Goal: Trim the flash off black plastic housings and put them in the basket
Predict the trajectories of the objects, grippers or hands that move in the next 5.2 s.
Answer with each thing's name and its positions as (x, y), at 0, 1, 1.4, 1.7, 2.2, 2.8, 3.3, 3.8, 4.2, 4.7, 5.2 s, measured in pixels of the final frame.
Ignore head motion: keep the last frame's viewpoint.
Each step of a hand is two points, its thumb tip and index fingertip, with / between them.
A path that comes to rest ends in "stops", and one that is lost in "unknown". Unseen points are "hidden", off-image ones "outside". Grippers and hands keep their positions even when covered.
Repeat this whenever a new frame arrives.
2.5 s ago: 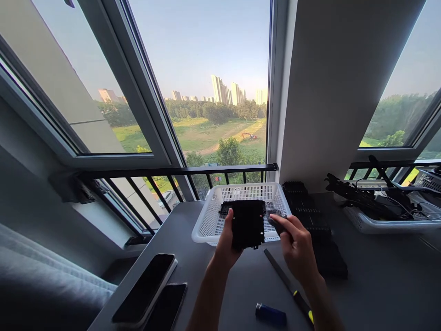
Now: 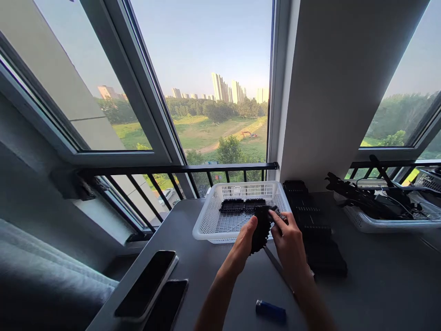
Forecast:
black plastic housing: (260, 228) (243, 218) (261, 228) (252, 223) (247, 221) (259, 225) (259, 224) (249, 220) stops
gray sandpaper piece: (277, 215) (270, 231) (277, 214) (267, 225) (262, 227) (279, 212) (266, 223) (261, 229) (259, 228) (257, 235) (257, 240)
left hand: (256, 218)/(265, 216) (232, 206)/(250, 202) (253, 213)/(266, 213) (241, 210)/(259, 208) (236, 208)/(252, 205) (246, 210)/(265, 210) (244, 212)/(265, 211) (236, 209)/(257, 205) (233, 209)/(254, 204) (234, 208)/(255, 206) (236, 209)/(260, 208)
right hand: (276, 225)/(269, 210) (272, 235)/(261, 233) (276, 225)/(269, 209) (265, 236)/(256, 218) (261, 241)/(250, 228) (282, 225)/(274, 208) (266, 239)/(255, 222) (264, 241)/(251, 229) (262, 243)/(251, 223) (262, 249)/(247, 250) (263, 248)/(250, 247)

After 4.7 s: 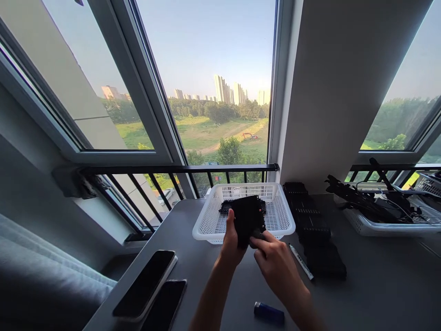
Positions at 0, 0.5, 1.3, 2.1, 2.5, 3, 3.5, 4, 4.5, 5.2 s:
black plastic housing: (248, 220) (251, 221) (265, 237) (259, 224) (253, 221) (270, 227) (257, 223) (267, 226) (266, 231) (262, 228)
gray sandpaper piece: (258, 236) (258, 241) (274, 221) (259, 232) (266, 238) (266, 242) (267, 235) (261, 223) (276, 219) (274, 220)
left hand: (235, 208)/(256, 207) (237, 210)/(261, 209) (258, 219)/(275, 220) (246, 211)/(267, 212) (239, 208)/(261, 208) (257, 217)/(279, 220) (244, 210)/(266, 212) (254, 215)/(272, 216) (255, 214)/(273, 217) (252, 212)/(271, 212)
right hand: (263, 250)/(248, 251) (264, 249)/(251, 248) (275, 238)/(264, 215) (270, 250)/(251, 234) (270, 244)/(256, 243) (268, 232)/(262, 217) (271, 242)/(257, 236) (269, 242)/(253, 221) (280, 234)/(269, 212) (279, 235)/(266, 214)

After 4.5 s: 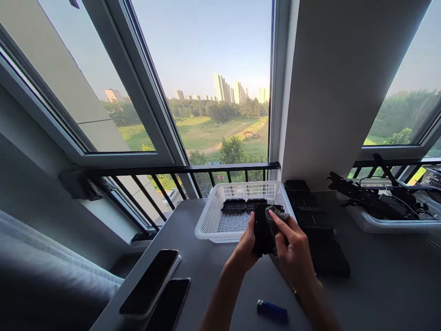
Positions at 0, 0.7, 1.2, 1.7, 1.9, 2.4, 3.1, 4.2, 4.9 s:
black plastic housing: (265, 230) (261, 226) (253, 221) (260, 233) (259, 229) (255, 226) (246, 223) (245, 222) (253, 224)
gray sandpaper piece: (276, 218) (273, 219) (256, 240) (261, 225) (271, 221) (279, 214) (270, 226) (266, 231) (262, 230)
left hand: (255, 213)/(273, 215) (252, 211)/(271, 211) (239, 207)/(263, 210) (249, 212)/(270, 216) (252, 213)/(259, 209) (252, 213)/(251, 206) (244, 210)/(240, 203) (242, 207)/(241, 206) (243, 208)/(247, 210)
right hand: (280, 232)/(268, 211) (278, 234)/(265, 213) (265, 251)/(244, 243) (259, 240)/(250, 218) (266, 230)/(258, 213) (278, 221)/(273, 207) (274, 241)/(259, 227) (271, 241)/(255, 232) (270, 243)/(250, 235)

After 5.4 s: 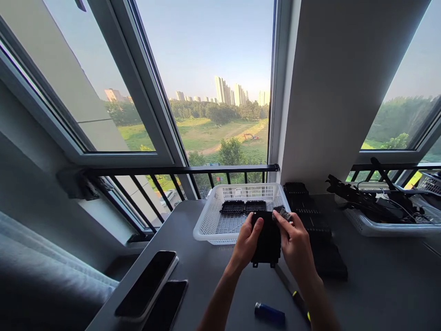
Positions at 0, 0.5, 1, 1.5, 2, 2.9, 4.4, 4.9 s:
black plastic housing: (266, 238) (249, 226) (269, 246) (252, 226) (267, 247) (258, 232) (268, 239) (270, 251)
gray sandpaper piece: (282, 214) (255, 242) (273, 218) (254, 242) (269, 221) (269, 230) (290, 213) (272, 220)
left hand: (263, 220)/(266, 215) (231, 208)/(241, 209) (261, 219)/(273, 221) (235, 207)/(253, 210) (257, 217)/(272, 223) (242, 210)/(254, 216) (258, 220)/(259, 216) (260, 224)/(277, 226)
right hand: (279, 225)/(271, 210) (269, 254)/(244, 252) (275, 227)/(265, 214) (267, 253)/(245, 252) (270, 232)/(257, 222) (273, 242)/(258, 239) (287, 222)/(280, 211) (274, 232)/(261, 221)

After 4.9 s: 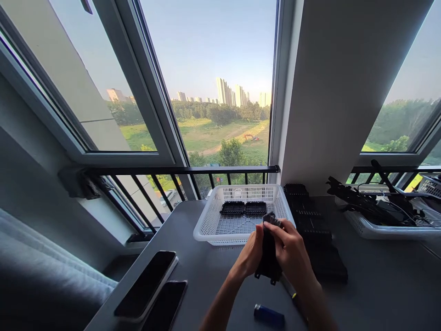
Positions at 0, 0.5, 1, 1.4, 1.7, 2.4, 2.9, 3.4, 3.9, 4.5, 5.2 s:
black plastic housing: (269, 252) (251, 220) (261, 212) (276, 221) (270, 230) (264, 230) (251, 221) (254, 223) (261, 229) (247, 217) (262, 227)
gray sandpaper piece: (272, 221) (257, 244) (280, 228) (295, 216) (283, 214) (287, 212) (271, 225) (279, 229) (284, 216) (286, 228) (284, 238)
left hand: (260, 225)/(277, 227) (238, 209)/(244, 208) (264, 224)/(252, 210) (274, 234)/(269, 215) (273, 228)/(269, 217) (269, 229)/(265, 218) (253, 217)/(249, 205) (256, 219)/(250, 207) (264, 226)/(261, 215) (252, 223)/(246, 214) (240, 219)/(249, 210)
right hand: (273, 233)/(261, 222) (267, 254)/(250, 260) (280, 219)/(279, 219) (295, 214)/(293, 212) (282, 220)/(279, 215) (286, 223)/(277, 207) (279, 237)/(262, 221) (283, 235)/(269, 236) (285, 229)/(273, 210) (291, 226)/(281, 227) (277, 228)/(277, 213)

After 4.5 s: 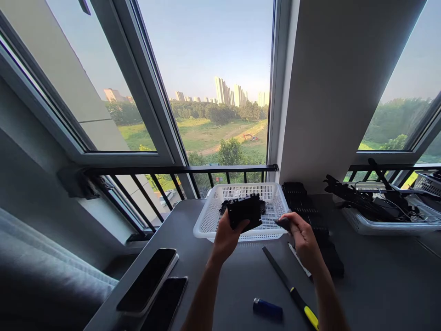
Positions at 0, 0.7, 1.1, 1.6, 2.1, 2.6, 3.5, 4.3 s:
black plastic housing: (245, 213) (260, 223) (258, 224) (260, 225) (248, 221) (243, 230) (247, 223) (253, 216)
gray sandpaper piece: (284, 223) (282, 233) (285, 233) (267, 256) (261, 263) (261, 288) (264, 293) (264, 293)
white marker pen: (299, 260) (299, 260) (299, 260) (299, 260) (299, 260) (299, 260) (292, 253) (273, 220)
left hand: (250, 220)/(244, 211) (239, 216)/(248, 207) (240, 215)/(261, 209) (243, 216)/(265, 213) (229, 214)/(248, 206) (226, 223)/(242, 215) (232, 214)/(247, 210) (239, 205)/(260, 203)
right hand: (288, 222)/(278, 223) (275, 224)/(275, 210) (276, 234)/(273, 222) (262, 260)/(251, 252) (256, 267)/(252, 259) (262, 288)/(261, 274) (294, 248)/(288, 243) (265, 223)/(265, 225)

